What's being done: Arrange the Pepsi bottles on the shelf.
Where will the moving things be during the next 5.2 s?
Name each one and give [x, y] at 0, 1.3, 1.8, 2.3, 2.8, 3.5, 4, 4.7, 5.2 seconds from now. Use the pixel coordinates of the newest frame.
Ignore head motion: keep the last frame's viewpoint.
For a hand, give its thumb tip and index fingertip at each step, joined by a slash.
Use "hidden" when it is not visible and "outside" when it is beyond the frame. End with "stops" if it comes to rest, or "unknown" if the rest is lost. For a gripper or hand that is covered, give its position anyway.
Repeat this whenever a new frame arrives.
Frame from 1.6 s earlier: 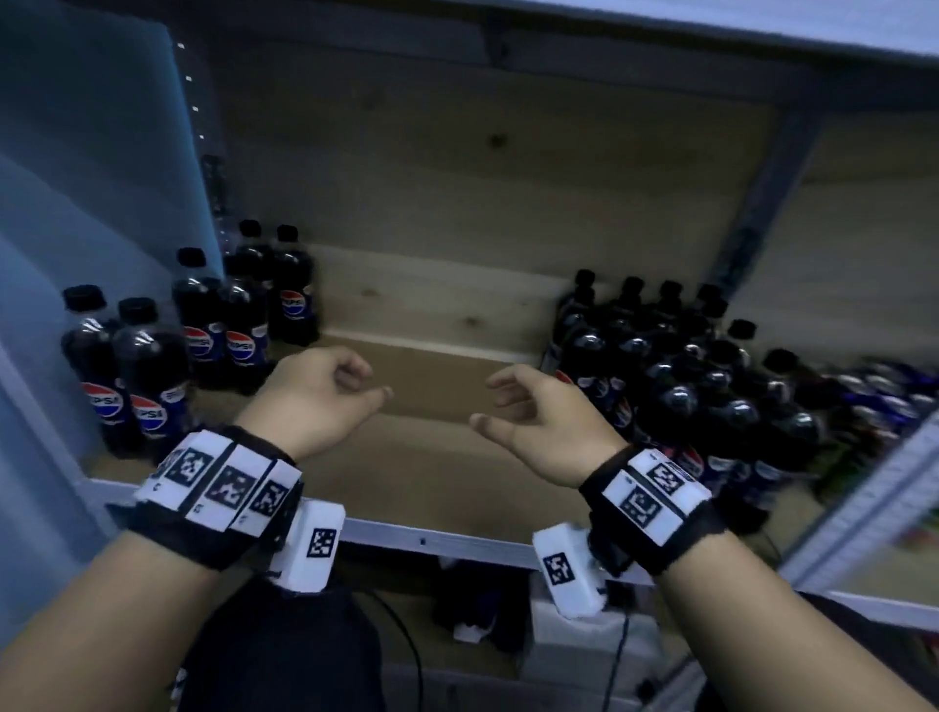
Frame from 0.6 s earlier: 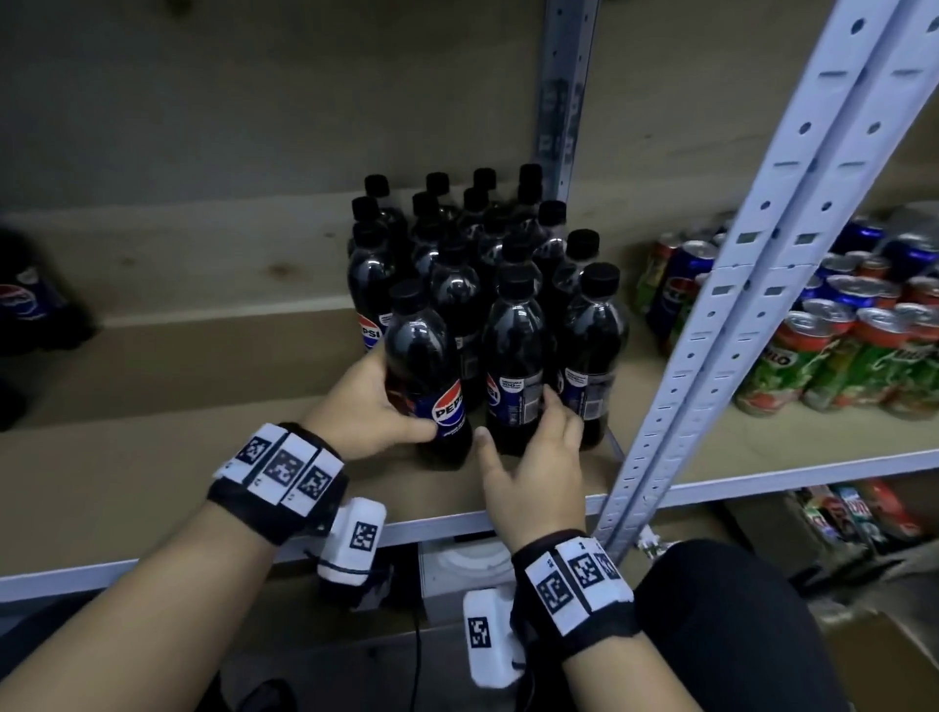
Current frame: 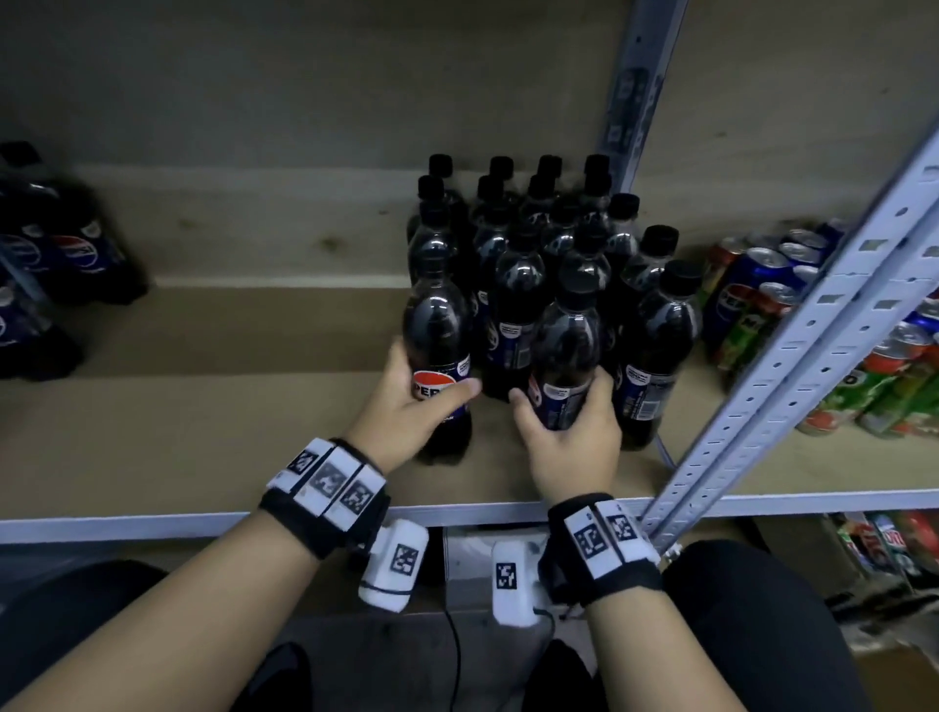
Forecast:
Pepsi bottle: [439, 357] [132, 203] [161, 224] [175, 224] [166, 220] [155, 210] stops
Pepsi bottle: [565, 357] [218, 202] [234, 229] [220, 223] [220, 222] [208, 210] stops
Pepsi bottle: [431, 242] [431, 242] [431, 242] [431, 242] [431, 242] [431, 242] [439, 283] [356, 270] [160, 231]
Pepsi bottle: [515, 311] [515, 311] [515, 311] [515, 311] [515, 311] [515, 311] [513, 305] [491, 329] [306, 239]
left hand: [473, 386]/[445, 339] [166, 213]/[134, 193] [191, 233]/[154, 209] [202, 275]/[171, 249] [198, 262]/[159, 249] [413, 328]/[386, 291] [464, 307]/[432, 280] [386, 279]/[364, 250] [230, 238]/[202, 230]
right hand: [523, 389]/[578, 363] [187, 216]/[217, 221] [208, 252]/[238, 234] [223, 278]/[244, 246] [224, 287]/[265, 249] [493, 400]/[527, 367] [464, 359]/[545, 308] [490, 332]/[496, 311] [258, 261]/[297, 229]

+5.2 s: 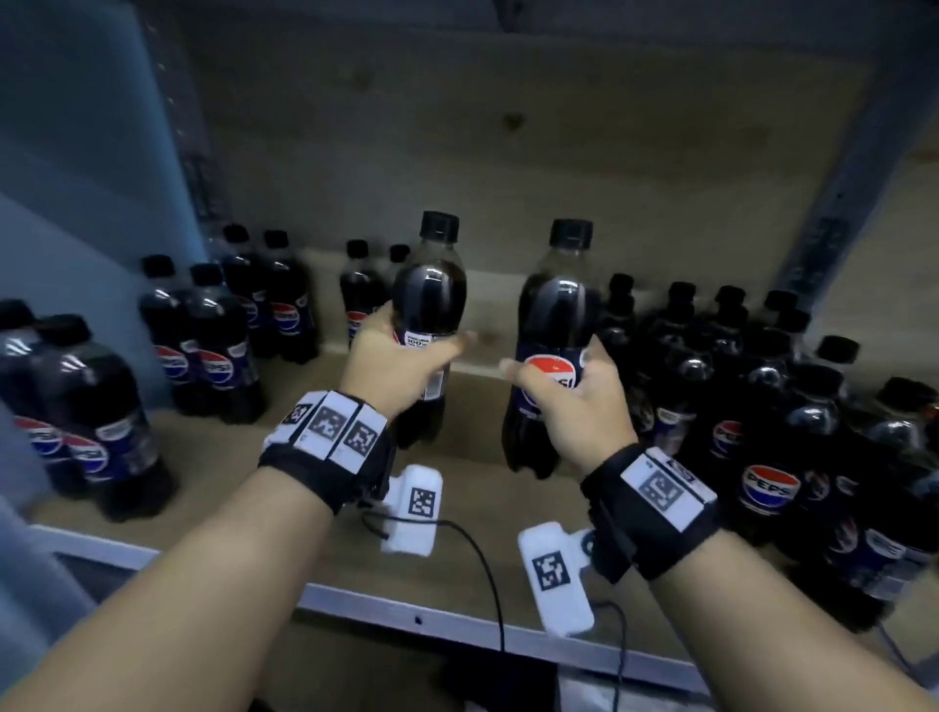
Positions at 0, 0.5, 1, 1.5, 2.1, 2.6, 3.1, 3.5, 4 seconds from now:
Pepsi bottle: [425, 326] [339, 341] [318, 358] stops
Pepsi bottle: [549, 349] [394, 352] [388, 366] [369, 367] stops
Pepsi bottle: [782, 458] [782, 458] [782, 458] [782, 458] [782, 458] [782, 458] [782, 458] [761, 451] [653, 406]
Pepsi bottle: [888, 536] [888, 536] [888, 536] [888, 536] [888, 536] [888, 536] [888, 536] [902, 515] [862, 526]
left hand: [469, 336]/[446, 326] [364, 362]/[344, 334] [333, 415]/[307, 376] [334, 419]/[316, 373] [339, 417]/[310, 376] [526, 443]/[501, 414] [810, 518]/[753, 445] [820, 493]/[772, 444] [721, 449]/[669, 395]
right hand: [502, 363]/[534, 337] [362, 373]/[390, 335] [371, 408]/[395, 365] [351, 417]/[382, 376] [349, 426]/[386, 372] [681, 482]/[745, 423] [826, 553]/outside [836, 533]/outside [845, 544]/[863, 485]

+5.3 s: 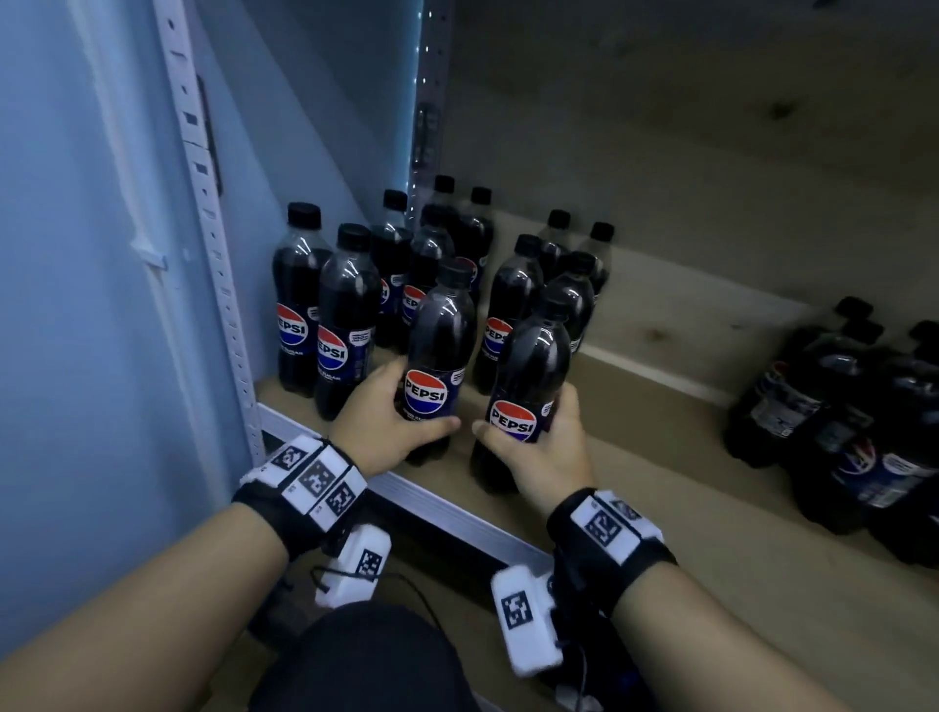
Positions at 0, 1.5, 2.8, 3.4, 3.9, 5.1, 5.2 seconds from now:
Pepsi bottle: [792, 396] [792, 396] [823, 395] [819, 395] [833, 398] [704, 327] [705, 327]
Pepsi bottle: [873, 448] [873, 448] [908, 442] [897, 444] [881, 441] [738, 346] [738, 347]
left hand: [456, 423]/[436, 370] [449, 442]/[424, 412] [851, 410]/[801, 361] [827, 430]/[792, 371] [839, 428]/[798, 385] [690, 356]/[676, 321] [678, 367]/[669, 329]
right hand: [478, 426]/[525, 382] [514, 495]/[551, 429] [868, 457]/outside [862, 454]/[911, 429] [833, 447]/[869, 436] [704, 357]/[737, 341] [704, 376]/[737, 348]

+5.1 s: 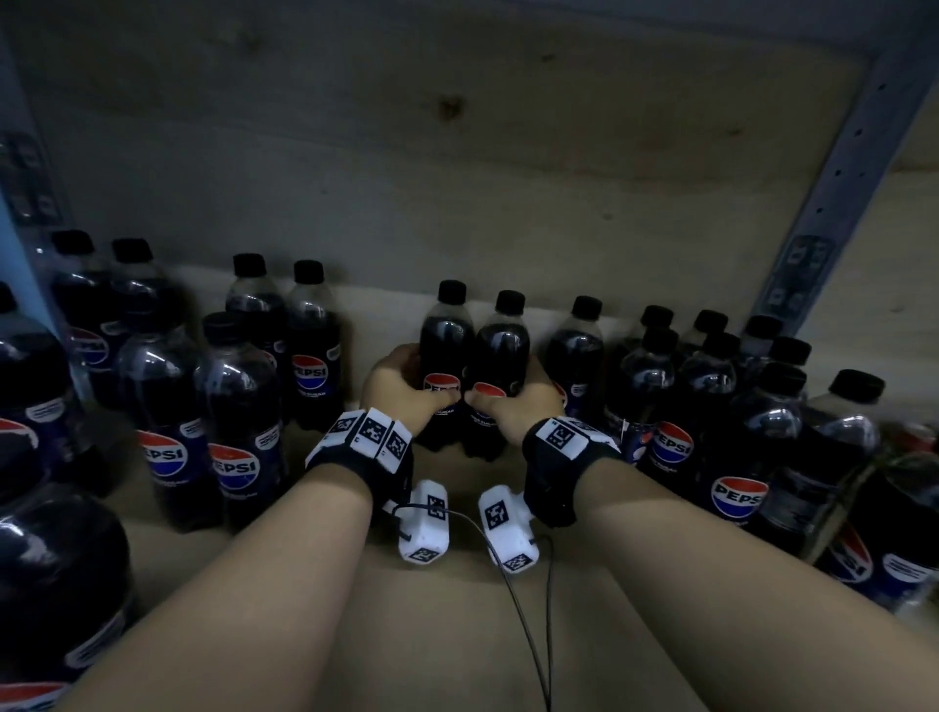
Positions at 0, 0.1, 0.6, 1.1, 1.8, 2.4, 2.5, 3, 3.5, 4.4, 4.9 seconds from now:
Pepsi bottle: [445, 364] [445, 363] [447, 360] [458, 334] stops
Pepsi bottle: [496, 373] [497, 374] [496, 366] [514, 344] stops
Pepsi bottle: [638, 393] [638, 393] [638, 393] [638, 393] [644, 419] [609, 423] [567, 421] [430, 445] [418, 451] [437, 415] [437, 415]
Pepsi bottle: [753, 452] [753, 452] [753, 452] [753, 452] [738, 450] [696, 456] [657, 443] [513, 470] [494, 462] [516, 439] [516, 439]
left hand: [455, 394]/[434, 357] [448, 411]/[430, 367] [447, 403]/[430, 361] [459, 423]/[433, 412] [658, 432]/[618, 396] [630, 444]/[600, 408] [593, 432]/[562, 399] [450, 492]/[437, 434] [439, 523]/[416, 450] [509, 516]/[463, 507] [736, 481]/[670, 418]
right hand: [468, 394]/[502, 364] [476, 414]/[504, 371] [488, 407]/[509, 372] [546, 441]/[549, 417] [690, 477]/[758, 465] [645, 462]/[702, 450] [607, 454]/[666, 434] [464, 483]/[522, 445] [470, 519]/[510, 450] [658, 539]/[672, 496] [863, 559]/outside

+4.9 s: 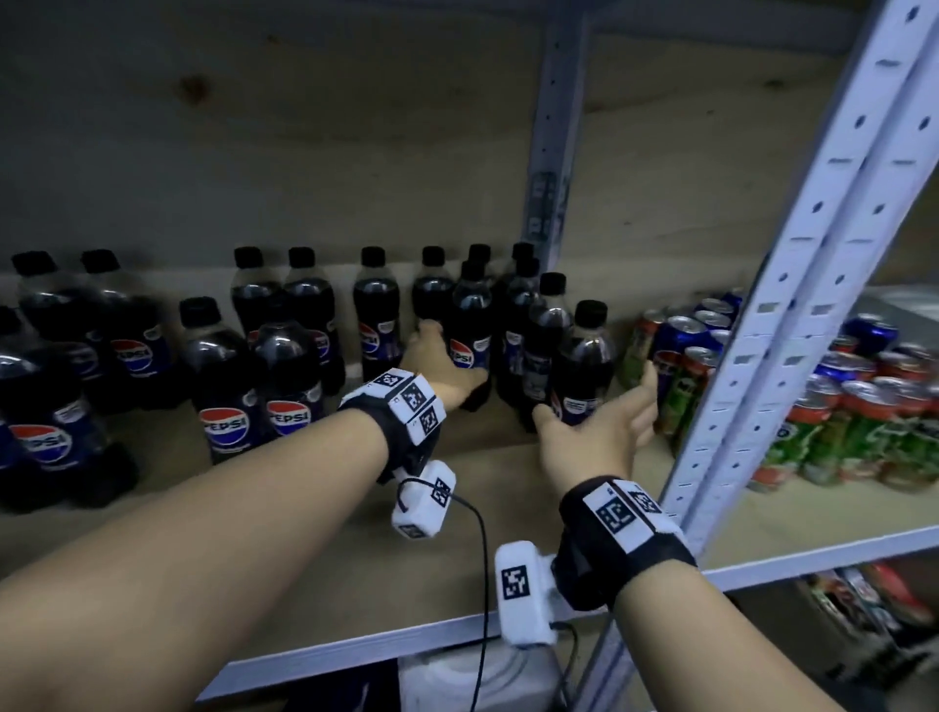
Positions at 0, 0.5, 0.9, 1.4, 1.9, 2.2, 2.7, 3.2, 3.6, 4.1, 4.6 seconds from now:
Pepsi bottle: [468, 332] [466, 335] [387, 346] [140, 459] [167, 508] [180, 499] [170, 514] [165, 515] [172, 511] [145, 527] [133, 526]
Pepsi bottle: [581, 367] [571, 373] [523, 377] [338, 451] [294, 500] [301, 500] [267, 500] [261, 502] [262, 500] [257, 504] [236, 507]
left hand: [488, 372]/[445, 335] [493, 349]/[450, 338] [422, 352]/[373, 313] [191, 466]/[128, 407] [216, 556]/[170, 468] [174, 614]/[168, 496] [153, 641]/[168, 519] [144, 647]/[161, 529] [143, 639]/[163, 529] [77, 666]/[102, 513] [71, 435]/[105, 289]
right hand: [545, 404]/[646, 364] [540, 395]/[594, 378] [510, 375]/[519, 357] [285, 481]/[301, 446] [231, 536]/[254, 489] [257, 585]/[299, 519] [192, 615]/[266, 507] [194, 606]/[270, 515] [209, 602]/[269, 518] [229, 627]/[293, 487] [442, 415]/[478, 335]

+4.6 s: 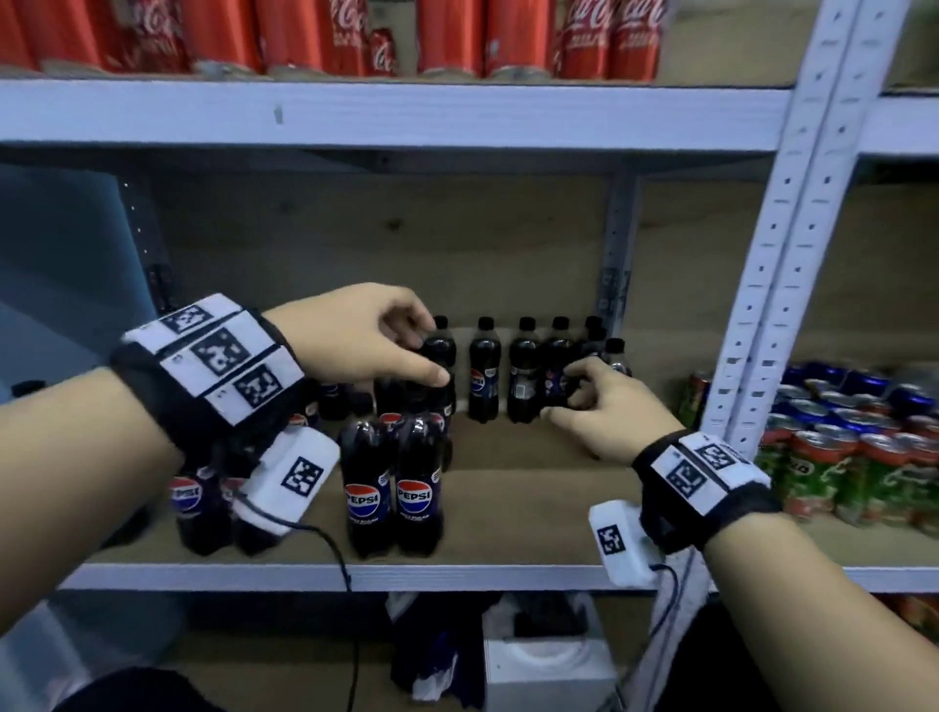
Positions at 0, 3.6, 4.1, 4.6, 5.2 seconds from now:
Pepsi bottle: [484, 370] hidden hidden [525, 326] [525, 326]

